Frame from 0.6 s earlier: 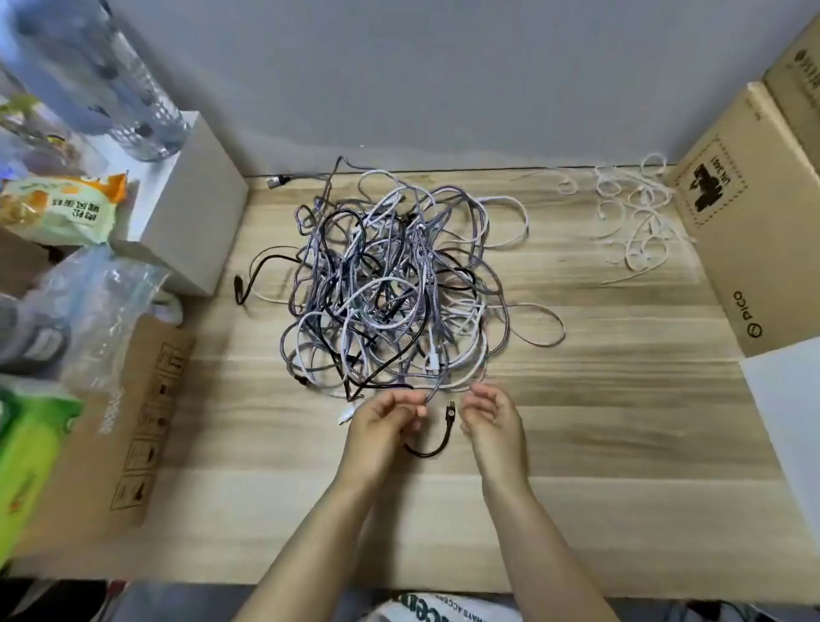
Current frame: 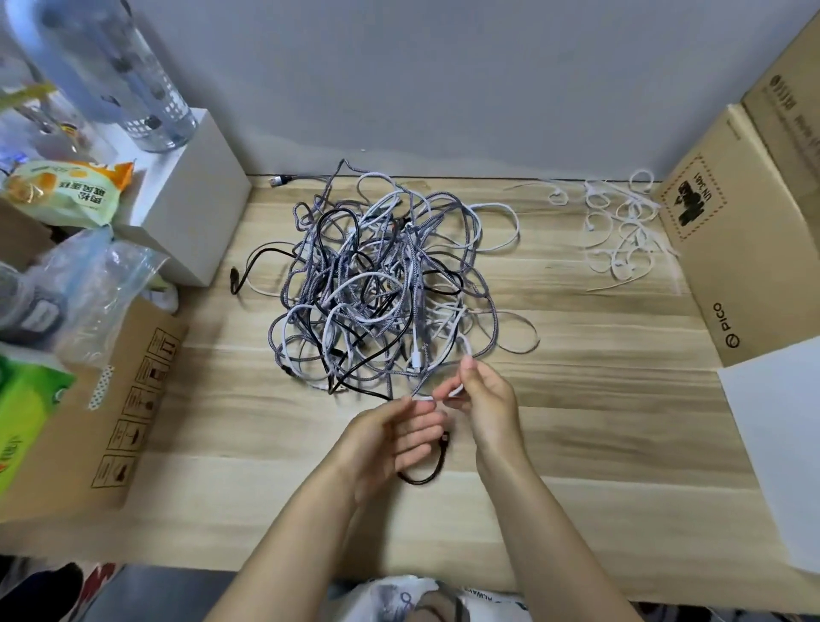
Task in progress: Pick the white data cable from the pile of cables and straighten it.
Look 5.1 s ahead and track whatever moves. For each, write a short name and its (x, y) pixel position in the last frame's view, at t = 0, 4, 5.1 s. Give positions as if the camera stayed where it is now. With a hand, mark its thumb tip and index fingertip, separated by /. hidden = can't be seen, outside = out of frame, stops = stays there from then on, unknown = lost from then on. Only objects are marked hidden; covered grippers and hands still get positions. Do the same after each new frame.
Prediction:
white data cable: (456, 382) (361, 282) (426, 316)
right hand: (464, 354)/(452, 382) (316, 263)/(371, 301) (403, 290)/(403, 278)

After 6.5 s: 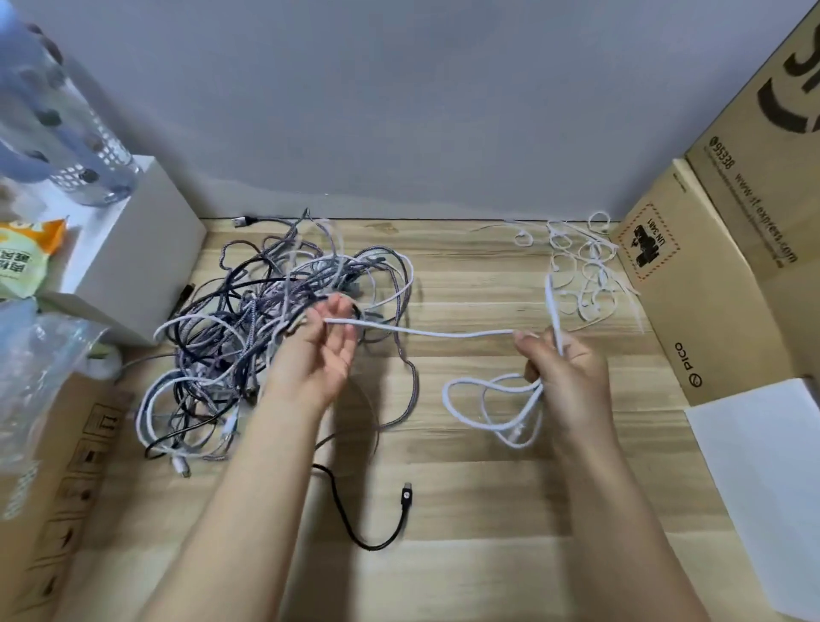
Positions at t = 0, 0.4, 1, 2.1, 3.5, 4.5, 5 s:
white data cable: (512, 372) (411, 397) (404, 399) (458, 363) (417, 355) (395, 332) (411, 346)
tangled pile of cables: (272, 333) (285, 346) (272, 338) (269, 339) (260, 345) stops
left hand: (325, 307)/(340, 301) (397, 378)/(415, 378) (379, 357)/(370, 342) (356, 335)/(372, 306) (411, 341)/(406, 348) (391, 323)/(387, 341) (400, 349)/(408, 348)
right hand: (507, 329)/(521, 366) (382, 383)/(385, 381) (395, 360)/(408, 392) (450, 312)/(484, 360) (399, 312)/(404, 345) (367, 323)/(390, 340) (370, 302)/(410, 352)

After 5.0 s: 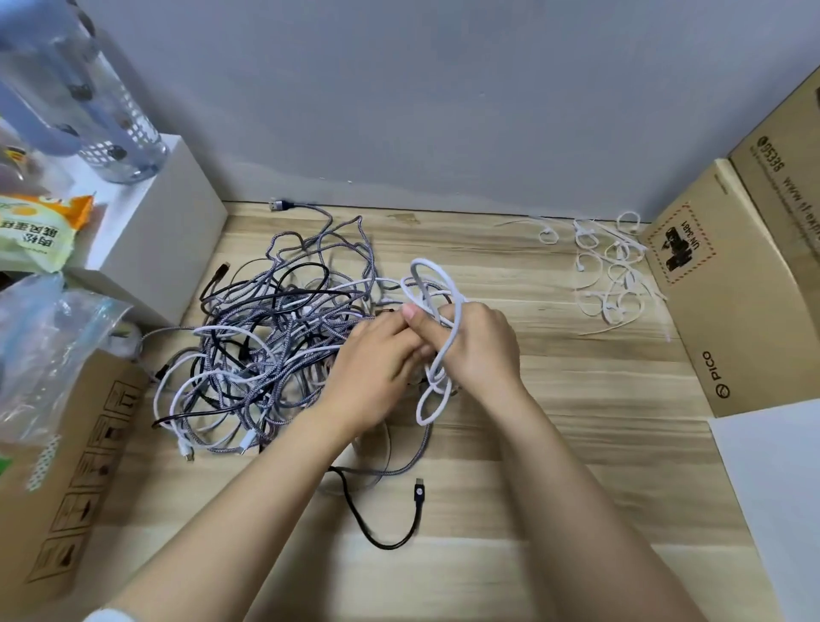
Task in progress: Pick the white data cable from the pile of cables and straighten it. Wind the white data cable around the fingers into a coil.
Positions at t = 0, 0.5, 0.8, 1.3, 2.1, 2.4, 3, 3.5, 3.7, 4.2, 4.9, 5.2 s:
white data cable: (436, 340) (519, 264) (448, 338) (486, 381) (547, 433) (537, 436) (526, 485) (489, 520) (479, 547) (517, 543) (493, 523) (497, 581)
tangled pile of cables: (284, 336) (292, 331) (288, 334) (290, 339) (315, 320) (316, 300) (316, 347) stops
left hand: (424, 343)/(431, 342) (402, 337)/(404, 339) (430, 314)/(422, 330) (472, 375)/(453, 370) (425, 422)/(403, 364) (429, 383)/(409, 343) (452, 466)/(437, 465) (388, 438)/(394, 453) (445, 456)/(424, 508) (413, 423)/(457, 447) (476, 499)/(467, 554) (492, 520)/(545, 616)
right hand: (398, 293)/(435, 346) (455, 213)/(510, 304) (424, 310)/(462, 359) (453, 324)/(458, 365) (538, 381)/(528, 399) (524, 388)/(531, 430) (494, 454)/(494, 470) (545, 501)/(517, 453) (512, 478)/(493, 413) (413, 478)/(390, 508) (455, 535)/(474, 547) (486, 499)/(464, 512)

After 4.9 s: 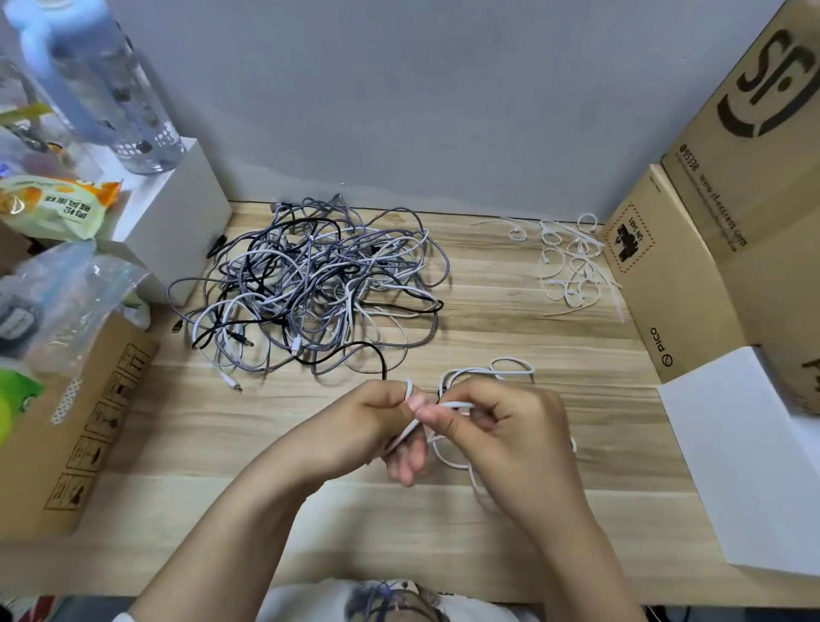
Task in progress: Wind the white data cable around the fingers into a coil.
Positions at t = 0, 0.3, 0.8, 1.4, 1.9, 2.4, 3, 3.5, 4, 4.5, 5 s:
white data cable: (448, 408) (441, 409) (422, 396) (425, 416) (404, 382) (417, 397) (406, 359) (405, 375) (416, 402) (391, 372) (408, 437)
left hand: (438, 400)/(429, 437) (436, 360)/(468, 410) (410, 352)/(431, 319) (439, 393)/(461, 447) (400, 342)/(435, 316) (414, 365)/(449, 396) (389, 304)/(443, 294) (429, 369)/(434, 330) (418, 364)/(447, 437) (400, 330)/(431, 301) (442, 389)/(426, 480)
right hand: (416, 405)/(432, 422) (435, 360)/(420, 377) (388, 407)/(386, 438) (419, 389)/(441, 406) (388, 408)/(380, 416) (404, 393)/(399, 424) (405, 391)/(386, 411) (406, 419)/(396, 393) (437, 377)/(423, 368) (383, 421)/(396, 443) (408, 419)/(441, 406)

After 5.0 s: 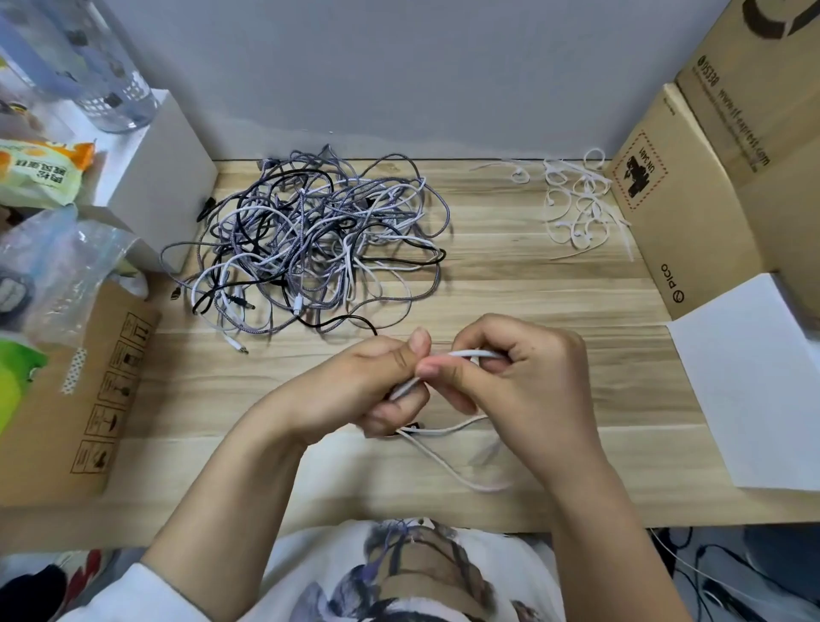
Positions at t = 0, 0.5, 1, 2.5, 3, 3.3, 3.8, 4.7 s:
white data cable: (416, 378) (404, 294) (432, 352) (410, 384) (385, 318) (387, 310) (417, 371) (413, 367)
left hand: (449, 328)/(437, 419) (398, 232)/(463, 222) (450, 328)/(470, 340) (419, 336)/(433, 431) (346, 227)/(381, 229) (424, 289)/(431, 298) (426, 314)/(440, 405) (445, 328)/(470, 395)
right hand: (414, 360)/(449, 346) (404, 352)/(415, 391) (408, 381)/(400, 382) (462, 334)/(459, 355) (415, 358)/(431, 393) (400, 373)/(430, 408) (479, 316)/(488, 355) (419, 377)/(437, 389)

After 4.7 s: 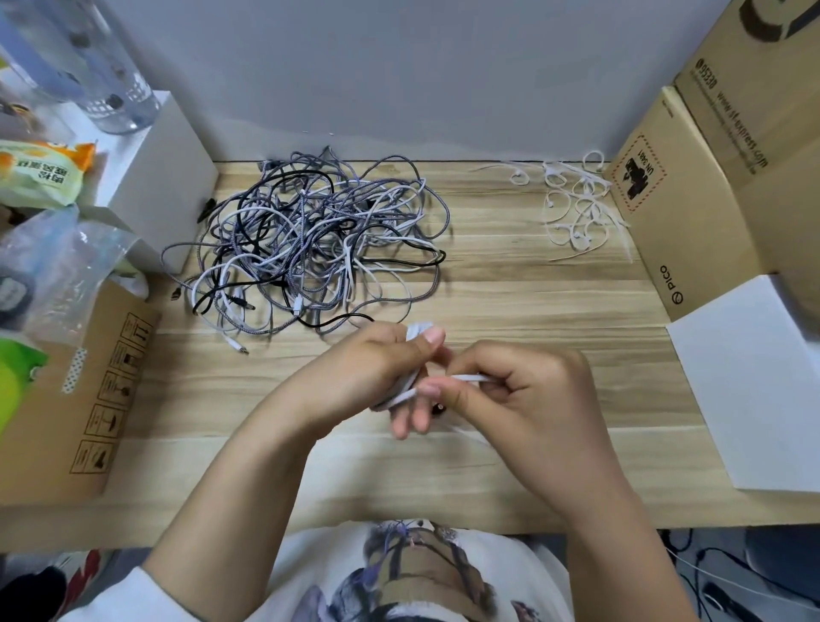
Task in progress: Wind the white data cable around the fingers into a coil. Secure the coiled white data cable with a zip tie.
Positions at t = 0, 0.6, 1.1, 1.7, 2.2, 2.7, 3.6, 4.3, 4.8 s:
white data cable: (413, 365) (384, 282) (421, 345) (380, 318) (378, 309) (433, 344) (444, 317) (441, 259) (440, 253)
white zip tie: (518, 174) (518, 174) (518, 174) (518, 174) (518, 174) (518, 174) (518, 174) (518, 174) (452, 201)
left hand: (444, 328)/(469, 394) (377, 215)/(470, 228) (446, 318)/(459, 356) (392, 261)/(450, 283) (385, 271)/(426, 265) (425, 301)/(483, 342) (441, 280)/(474, 314) (446, 255)/(446, 263) (437, 255)/(445, 255)
right hand: (419, 376)/(436, 387) (441, 350)/(443, 386) (422, 376)/(429, 400) (459, 331)/(441, 301) (400, 393)/(392, 386) (425, 342)/(443, 344) (443, 252)/(441, 286) (495, 198)/(502, 187) (501, 214)/(487, 213)

